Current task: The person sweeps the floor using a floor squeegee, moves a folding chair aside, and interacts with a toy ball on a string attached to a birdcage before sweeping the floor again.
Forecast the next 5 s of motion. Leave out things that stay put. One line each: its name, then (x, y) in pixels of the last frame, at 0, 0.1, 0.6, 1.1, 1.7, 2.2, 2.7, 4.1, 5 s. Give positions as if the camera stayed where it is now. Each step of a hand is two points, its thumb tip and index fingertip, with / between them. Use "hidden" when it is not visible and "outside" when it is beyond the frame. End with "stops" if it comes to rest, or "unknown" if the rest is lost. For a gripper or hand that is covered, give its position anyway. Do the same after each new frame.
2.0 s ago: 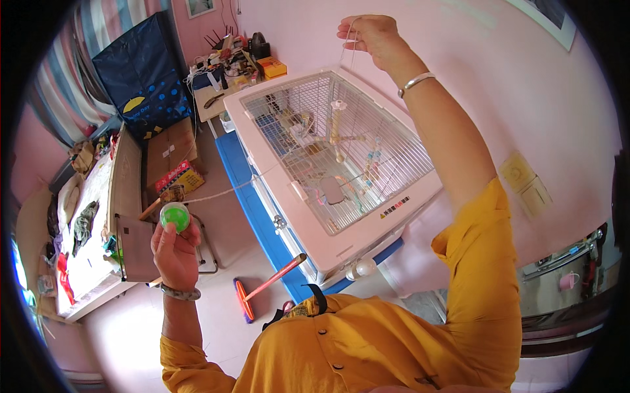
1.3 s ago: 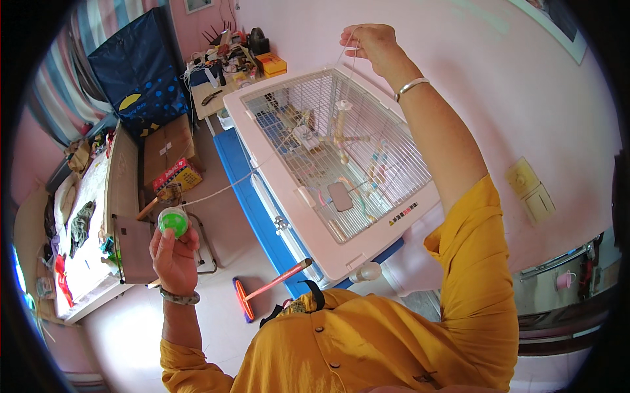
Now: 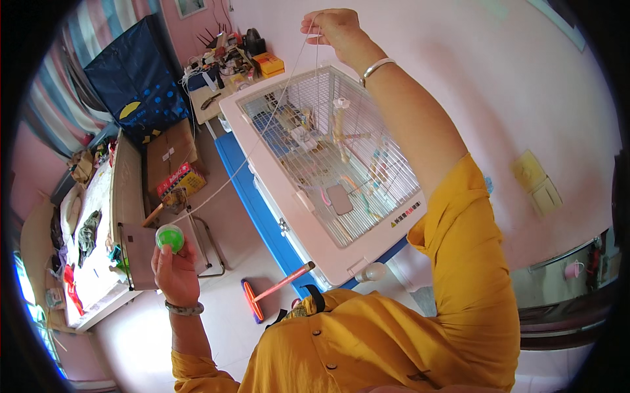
green toy ball on a string: (169, 239) (167, 243) (169, 246) (172, 235) (183, 223) (213, 200) (242, 179) (312, 232) (283, 186)
left hand: (164, 244)/(171, 230) (161, 249)/(169, 234) (163, 254)/(172, 239) (165, 243)/(175, 227) (176, 230)/(186, 213) (206, 210)/(218, 193) (234, 188)/(244, 168) (316, 244)/(314, 223) (286, 194)/(284, 177)
right hand: (312, 17)/(307, 21) (310, 17)/(304, 19) (314, 31)/(308, 34) (322, 69)/(318, 76) (326, 93)/(324, 93) (390, 192)/(384, 178) (400, 200)/(398, 185) unknown

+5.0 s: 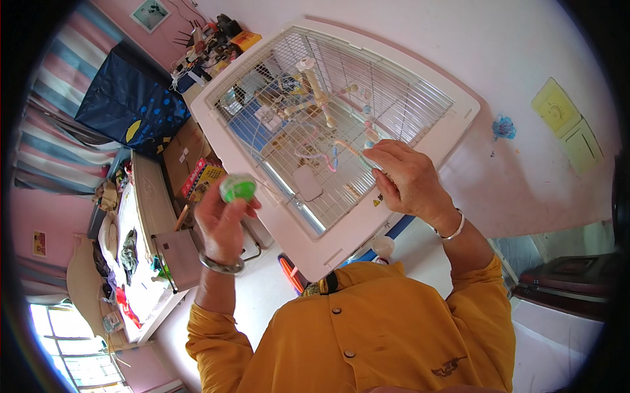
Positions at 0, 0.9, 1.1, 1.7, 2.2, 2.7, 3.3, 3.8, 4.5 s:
green toy ball on a string: (238, 188) (60, 125) hidden (33, 266) (77, 280) (104, 298) (117, 296) (123, 295) (126, 295)
left hand: (239, 197)/(241, 175) (47, 151)/(68, 111) unknown
right hand: (385, 171)/(374, 152) (336, 126)/(322, 103) (283, 129)/(272, 113) (310, 63)/(310, 72) (234, 30)/(230, 37) (213, 52)/(207, 57) (211, 50)/(204, 55) (219, 59)/(212, 66) (208, 47)/(202, 51)

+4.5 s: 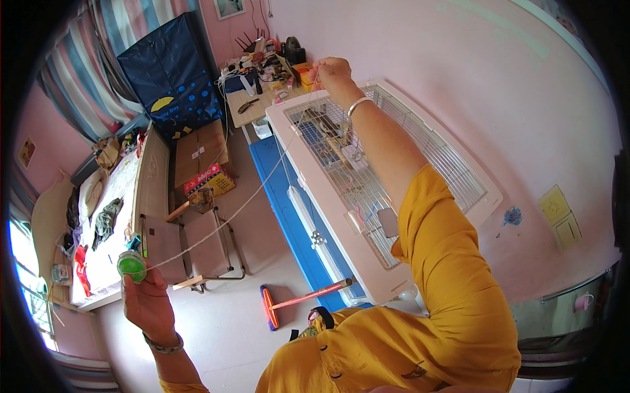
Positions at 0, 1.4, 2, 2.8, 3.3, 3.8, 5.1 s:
green toy ball on a string: (132, 266) (209, 237) (346, 183) (400, 230) (398, 190) (400, 196) (398, 154)
left hand: (124, 276)/(135, 257) (187, 245)/(198, 230) (278, 186)/(288, 174) (372, 239)/(369, 215) (376, 198)/(375, 176) (375, 206)/(373, 181) (376, 161)/(373, 141)
right hand: (322, 66)/(313, 67) (356, 130)/(352, 128) (427, 239)/(425, 227) (423, 240)/(423, 226) stops

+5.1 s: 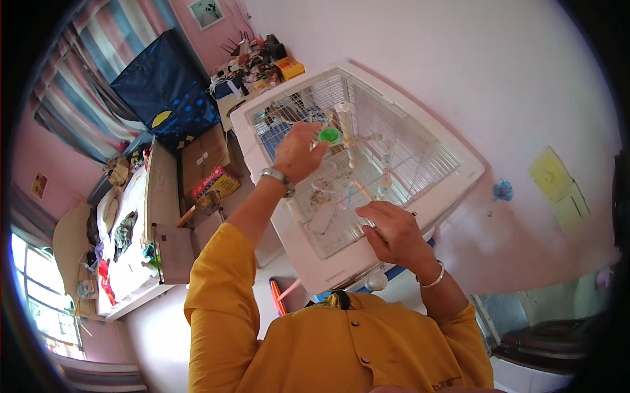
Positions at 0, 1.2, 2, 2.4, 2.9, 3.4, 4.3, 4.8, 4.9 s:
orange and purple floor squeegee: (287, 291) (287, 291) (287, 291) (287, 291) (287, 291) (287, 291) (273, 299) (253, 329) (255, 332)
left hand: (326, 145)/(321, 124) (252, 160)/(250, 156) (241, 132)/(242, 134) (240, 137)/(242, 138) (232, 125)/(234, 126) (235, 201)/(239, 203) (312, 277)/(314, 275) (312, 321)/(313, 313) (310, 326)/(311, 317)
right hand: (372, 227)/(367, 212) (376, 223)/(369, 207) (375, 222)/(368, 210) (375, 223)/(369, 209) (376, 224)/(371, 211) (374, 223)/(366, 209) (384, 290)/(377, 277) (314, 347)/(308, 329) (310, 351)/(305, 335)

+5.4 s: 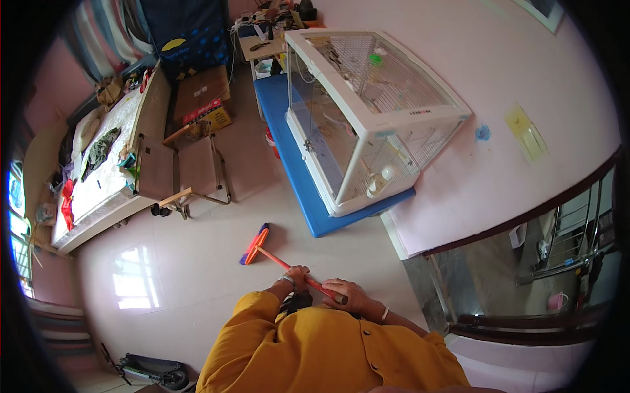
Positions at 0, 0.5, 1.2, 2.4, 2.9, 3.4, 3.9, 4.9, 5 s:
orange and purple floor squeegee: (279, 261) (333, 334) (201, 368) (143, 385) (136, 371) (122, 365) (127, 370) (99, 334) (99, 333)
left hand: (310, 279)/(308, 271) (343, 310)/(346, 302) (264, 337)/(262, 329) (239, 346)/(237, 338) (198, 352)/(195, 347) (198, 342)/(198, 339) (220, 346)/(221, 338) (172, 328)/(171, 323) (176, 331)/(176, 328)
right hand: (326, 300)/(326, 285) (363, 332)/(363, 329) (291, 328)/(285, 321) (227, 376)/(219, 373) (186, 366)/(184, 363) (174, 359)/(177, 357) (191, 377)/(190, 375) (155, 345)/(154, 341) (155, 347)/(155, 344)

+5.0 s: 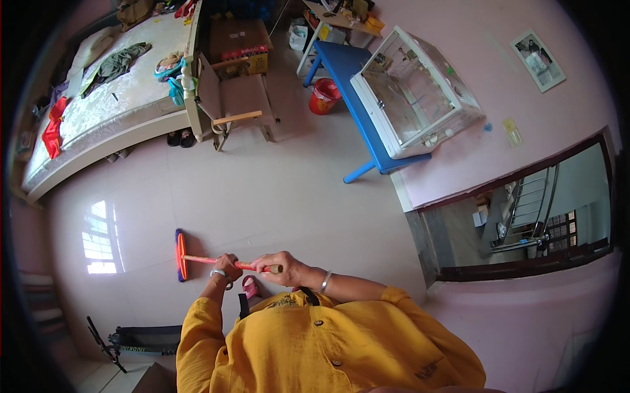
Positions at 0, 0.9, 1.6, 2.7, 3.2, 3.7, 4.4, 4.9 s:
orange and purple floor squeegee: (205, 259) (244, 260) (243, 261) (245, 259) (243, 259) (244, 260) (245, 260) (277, 259)
left hand: (241, 265)/(238, 263) (283, 269)/(279, 268) (281, 268)/(277, 267) (281, 267)/(278, 265) (281, 267)/(278, 265) (281, 267)/(277, 265) (282, 267)/(281, 262) (315, 264)/(316, 261)
right hand: (265, 274)/(263, 271) (315, 281)/(311, 281) (314, 280)/(311, 281) (315, 276)/(311, 278) unknown

